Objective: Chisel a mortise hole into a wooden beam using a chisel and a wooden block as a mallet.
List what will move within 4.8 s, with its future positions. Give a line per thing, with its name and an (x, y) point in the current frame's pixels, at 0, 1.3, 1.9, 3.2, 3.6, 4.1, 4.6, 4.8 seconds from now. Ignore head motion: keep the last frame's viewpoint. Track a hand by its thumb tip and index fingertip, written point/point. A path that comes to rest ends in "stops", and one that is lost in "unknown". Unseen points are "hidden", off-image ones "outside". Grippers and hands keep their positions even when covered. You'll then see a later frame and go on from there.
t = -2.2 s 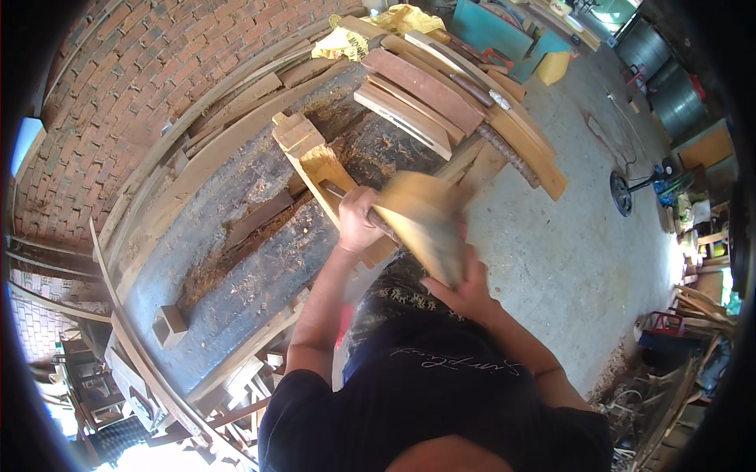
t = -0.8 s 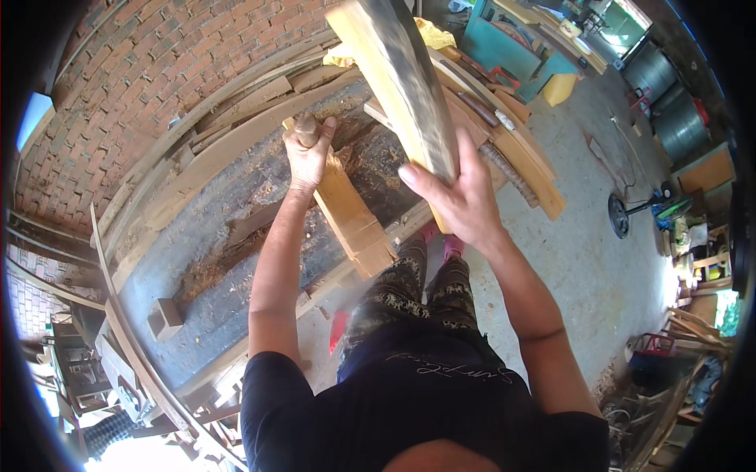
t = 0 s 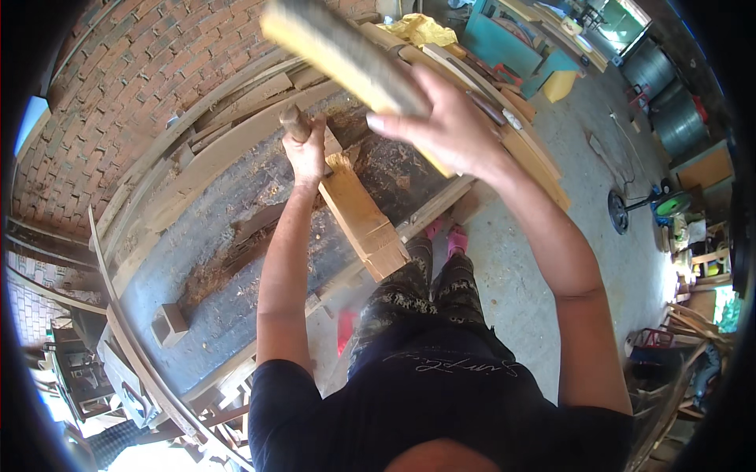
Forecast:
wooden-handled chisel: (305, 139) (304, 138) (306, 136) (313, 134) (348, 158) (393, 216) (385, 203) (385, 201)
tapered wooden mallet block: (358, 73) (375, 104) (390, 65) (366, 110) (472, 114) (465, 226) (522, 241) (456, 213)
left hand: (320, 118)/(319, 131) (317, 112)/(316, 123) (320, 108)/(316, 123) (323, 107)/(320, 118) (373, 137)/(365, 152) (423, 209)/(404, 214) (412, 190)/(397, 198) (410, 188)/(397, 197)
right hand: (374, 124)/(395, 92) (384, 136)/(395, 102) (390, 120)/(403, 87) (375, 157)/(393, 121) (458, 196)/(467, 144) (461, 277)/(471, 261) (463, 277)/(474, 261) (455, 259)/(466, 237)

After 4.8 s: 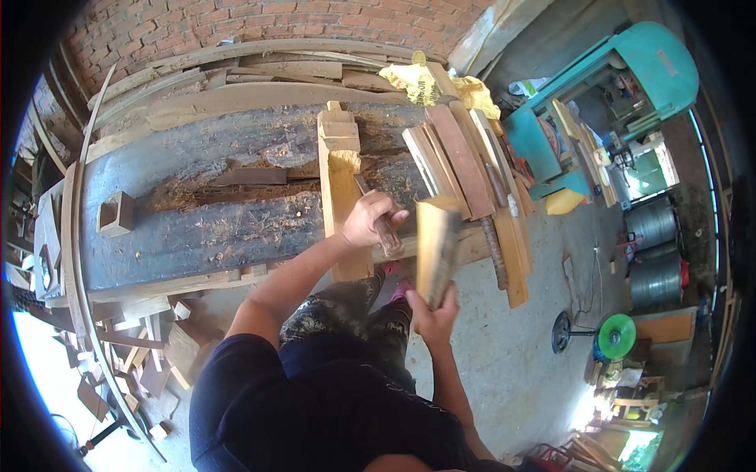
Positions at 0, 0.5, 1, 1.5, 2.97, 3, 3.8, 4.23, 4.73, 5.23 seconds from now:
wooden-handled chisel: (377, 215) (370, 151) (368, 137) (378, 123) (367, 121) (370, 121) (364, 125) (364, 125) (388, 210) (387, 215)
tapered wooden mallet block: (433, 256) (476, 209) (427, 138) (496, 110) (486, 116) (491, 116) (438, 123) (418, 120) (530, 286) (433, 253)
left hand: (405, 215)/(389, 216) (399, 151)/(389, 161) (392, 132)/(386, 135) (399, 119)/(392, 122) (397, 113)/(387, 121) (400, 113)/(390, 121) (390, 111)/(378, 119) (387, 120)/(387, 121) (415, 216)/(398, 212) (415, 222)/(397, 219)
right hand: (414, 295)/(432, 281) (448, 253)/(464, 238) (419, 192)/(443, 171) (451, 120)/(481, 96) (463, 111)/(465, 109) (467, 109)/(470, 105) (425, 139)/(437, 127) (409, 163)/(427, 150) (454, 303)/(469, 283) (412, 289)/(431, 275)

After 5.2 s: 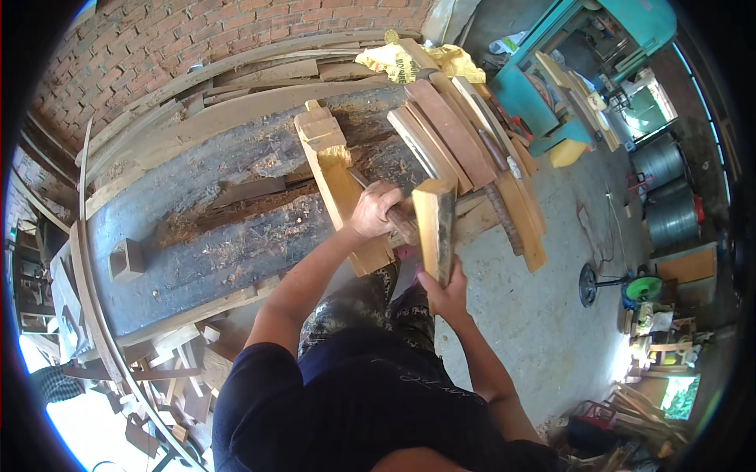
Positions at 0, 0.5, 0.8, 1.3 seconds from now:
wooden-handled chisel: (383, 205) (371, 207) (537, 244) (602, 286)
tapered wooden mallet block: (436, 234) (445, 244) (465, 268) (460, 290)
left hand: (412, 206)/(394, 207) (401, 207)/(387, 208) (535, 261)/(550, 250) (594, 314)/(604, 303)
right hand: (422, 274)/(439, 256) (428, 280)/(437, 266) (450, 283)/(454, 280) (463, 301)/(472, 293)

